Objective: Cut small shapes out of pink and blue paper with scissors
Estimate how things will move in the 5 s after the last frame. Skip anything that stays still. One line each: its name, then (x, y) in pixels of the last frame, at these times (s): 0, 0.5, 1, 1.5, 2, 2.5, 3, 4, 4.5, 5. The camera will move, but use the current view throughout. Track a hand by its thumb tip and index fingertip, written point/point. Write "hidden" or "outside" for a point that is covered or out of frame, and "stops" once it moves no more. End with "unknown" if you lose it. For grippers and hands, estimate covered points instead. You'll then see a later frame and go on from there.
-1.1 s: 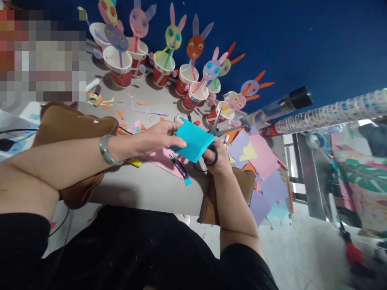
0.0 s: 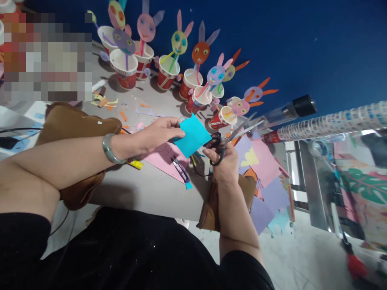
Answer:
black-handled scissors: (226, 141) (230, 140) (224, 137) (197, 149) (197, 149) stops
blue paper sheet: (193, 135) (195, 128) (186, 109) (189, 112) (190, 116) (190, 117) (191, 115) stops
left hand: (187, 135)/(189, 133) (185, 130)/(179, 130) (185, 121)/(181, 118) (188, 124)/(184, 121) (188, 129)/(185, 126) (189, 129)/(185, 127) (187, 129)/(184, 126) (191, 126)/(185, 127) (190, 134)/(182, 139) (189, 133)/(180, 134)
right hand: (202, 148)/(210, 144) (210, 143)/(210, 145) (218, 144)/(206, 146) (193, 160)/(189, 162) (191, 161)/(189, 164) (191, 159)/(189, 163) (191, 159)/(191, 164) (186, 160)/(195, 165) stops

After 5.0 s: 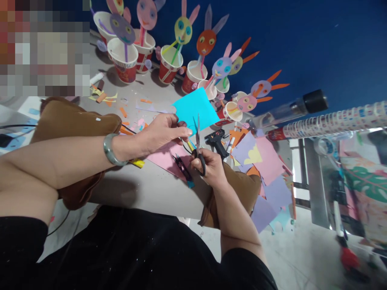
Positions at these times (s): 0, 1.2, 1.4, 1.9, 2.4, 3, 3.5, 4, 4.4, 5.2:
blue paper sheet: (197, 111) (199, 116) (199, 117) (200, 116) (203, 118) (203, 118) (207, 121) (214, 124) (213, 128) (213, 133)

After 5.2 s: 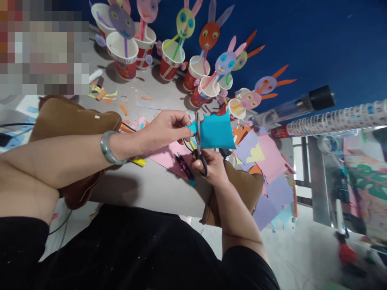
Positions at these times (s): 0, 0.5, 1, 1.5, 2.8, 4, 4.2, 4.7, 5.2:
black-handled scissors: (199, 145) (199, 145) (200, 144) (199, 144) (199, 143) (199, 144) (199, 144) (208, 144) (229, 137)
blue paper sheet: (216, 131) (215, 137) (215, 138) (212, 141) (203, 142) (204, 143) (203, 148) (209, 116) (209, 122)
right hand: (192, 162)/(194, 162) (191, 161)/(195, 164) (192, 162)/(194, 161) (192, 163)/(198, 162) (191, 162)/(196, 164) (191, 162)/(196, 164) (191, 162)/(198, 164) (193, 154)/(199, 158) (208, 137)/(214, 133)

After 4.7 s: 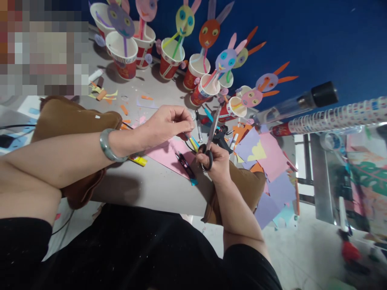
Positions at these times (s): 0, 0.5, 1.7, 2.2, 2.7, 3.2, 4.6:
black-handled scissors: (209, 143) (230, 136) (258, 153) (216, 130) (228, 132) (214, 134) (196, 142)
blue paper sheet: (209, 115) (209, 121) (258, 160) (250, 157) stops
small blue paper cutout: hidden hidden hidden (192, 141) (194, 135) (196, 122) (194, 123)
left hand: (192, 125)/(190, 128) (191, 127)/(190, 128) (191, 123)/(190, 128) (193, 122)/(193, 126) (194, 140)/(191, 138) (196, 125)/(190, 126) (193, 125)/(189, 125)
right hand: (194, 153)/(200, 157) (208, 136)/(215, 132) (242, 151)/(249, 151) (193, 142)/(201, 139) (197, 135)/(204, 135) (198, 148)/(197, 143) (189, 154)/(186, 156)

